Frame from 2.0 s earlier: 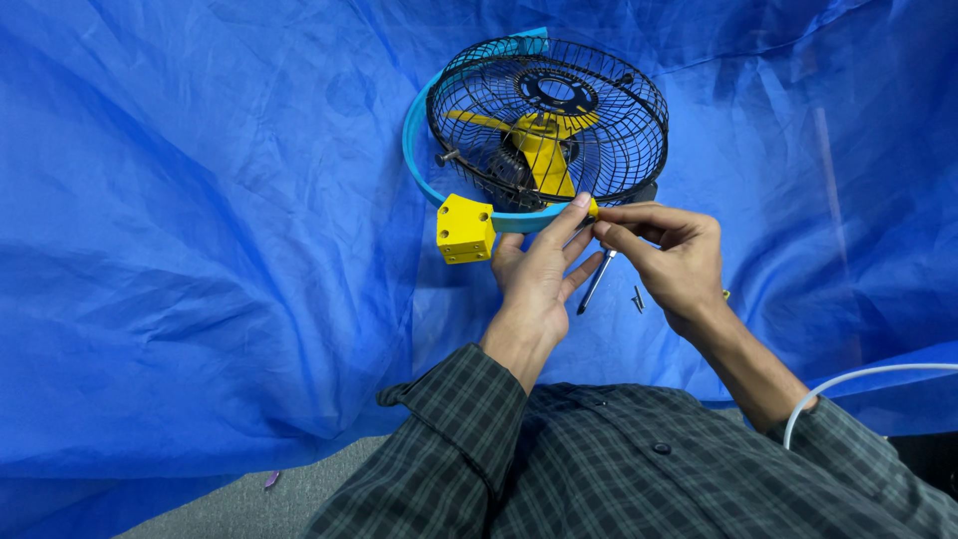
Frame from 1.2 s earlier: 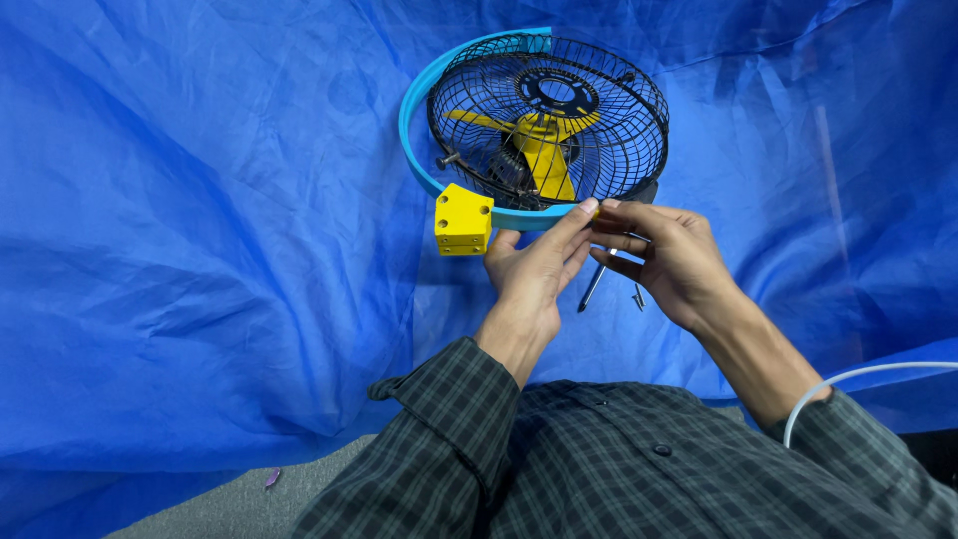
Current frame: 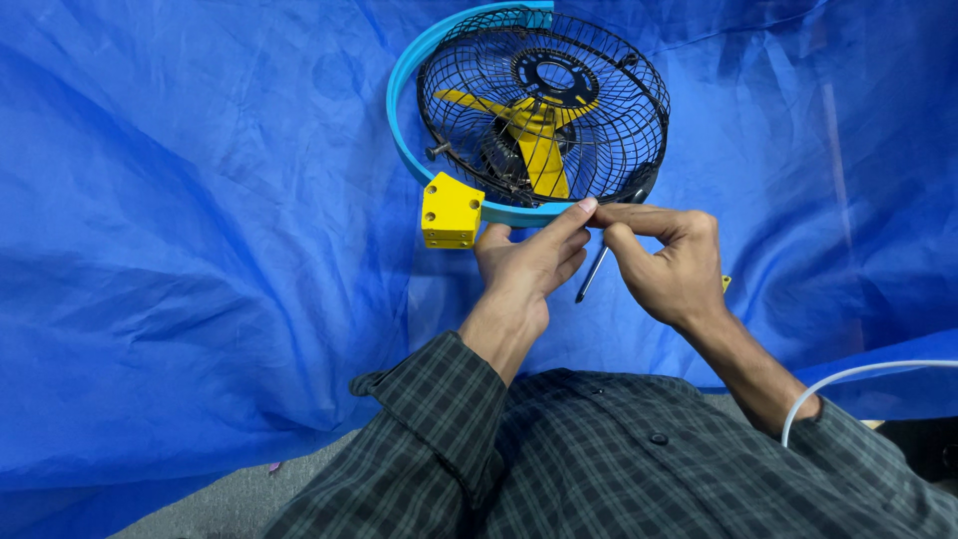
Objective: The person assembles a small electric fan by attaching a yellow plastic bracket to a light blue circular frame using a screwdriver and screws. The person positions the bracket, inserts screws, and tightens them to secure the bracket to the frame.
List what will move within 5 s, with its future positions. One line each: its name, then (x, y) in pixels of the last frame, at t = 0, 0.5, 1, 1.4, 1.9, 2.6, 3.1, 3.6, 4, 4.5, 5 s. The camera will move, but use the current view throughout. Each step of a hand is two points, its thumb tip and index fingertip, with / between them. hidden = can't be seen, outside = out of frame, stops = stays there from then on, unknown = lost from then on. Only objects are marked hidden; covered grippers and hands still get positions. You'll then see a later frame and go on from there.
black-handled screwdriver: (606, 246) (606, 246) (606, 246) (606, 246) (606, 246) (606, 246) (606, 246) (615, 233) (666, 209) (713, 180) (721, 176)
left hand: (588, 207)/(552, 209) (595, 207)/(575, 209) (595, 203)/(579, 205) stops
right hand: (616, 225)/(599, 208) (657, 255)/(645, 250) (637, 288)/(640, 277) (653, 272)/(656, 273) (638, 198)/(631, 195) (611, 207)/(601, 199) (665, 218)/(665, 224) (625, 211)/(667, 194) (686, 187)/(683, 202) (742, 166)/(726, 163) (766, 153)/(746, 162)

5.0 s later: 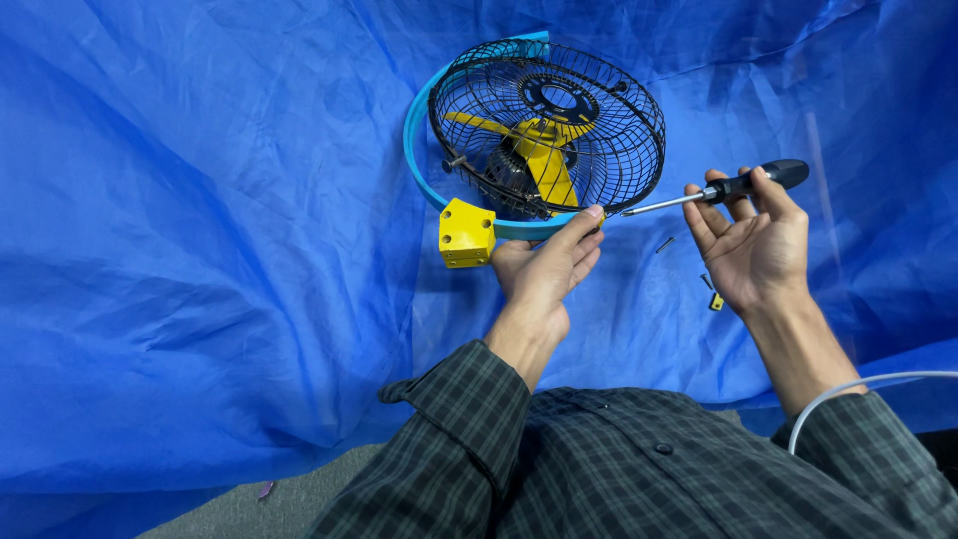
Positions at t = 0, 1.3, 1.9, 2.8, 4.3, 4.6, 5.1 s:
black-handled screwdriver: (717, 192) (719, 186) (720, 192) (723, 192) (732, 187) (735, 184) (727, 185)
right hand: (760, 171)/(742, 179) (773, 165)/(741, 180) (764, 172)/(748, 183) (770, 167)/(761, 176) (739, 170)/(752, 163) (744, 167)/(753, 165) (758, 171)/(748, 158)

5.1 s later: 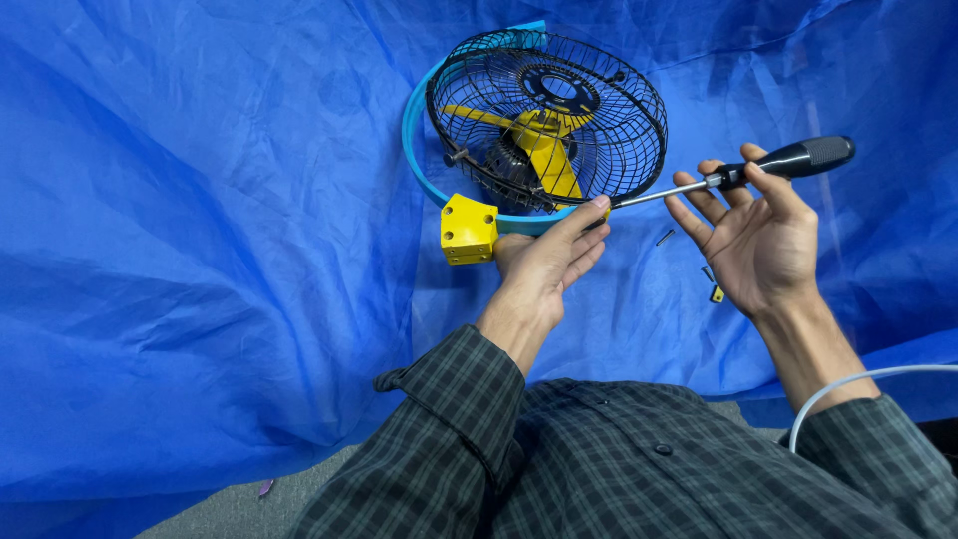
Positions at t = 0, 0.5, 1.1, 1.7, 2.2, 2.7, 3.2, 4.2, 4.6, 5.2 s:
black-handled screwdriver: (730, 177) (733, 174) (733, 175) (738, 176) (741, 168) (746, 148) (749, 168) (676, 194) stops
left hand: (604, 208)/(592, 213) (607, 210)/(596, 216) (606, 214)/(595, 220) (610, 216)/(597, 218) (609, 217)/(594, 218) (611, 223)/(595, 224) (612, 221)/(593, 223) (605, 221)/(592, 219) (601, 222)/(577, 222) (597, 222)/(559, 227)
right hand: (759, 163)/(749, 150) (749, 165)/(745, 154) (750, 165)/(745, 152) (751, 155)/(752, 153) (746, 154)/(733, 156) (746, 141)/(733, 129) (737, 153)/(742, 165) (640, 162)/(663, 179) (628, 165)/(655, 177) (629, 168)/(657, 178)

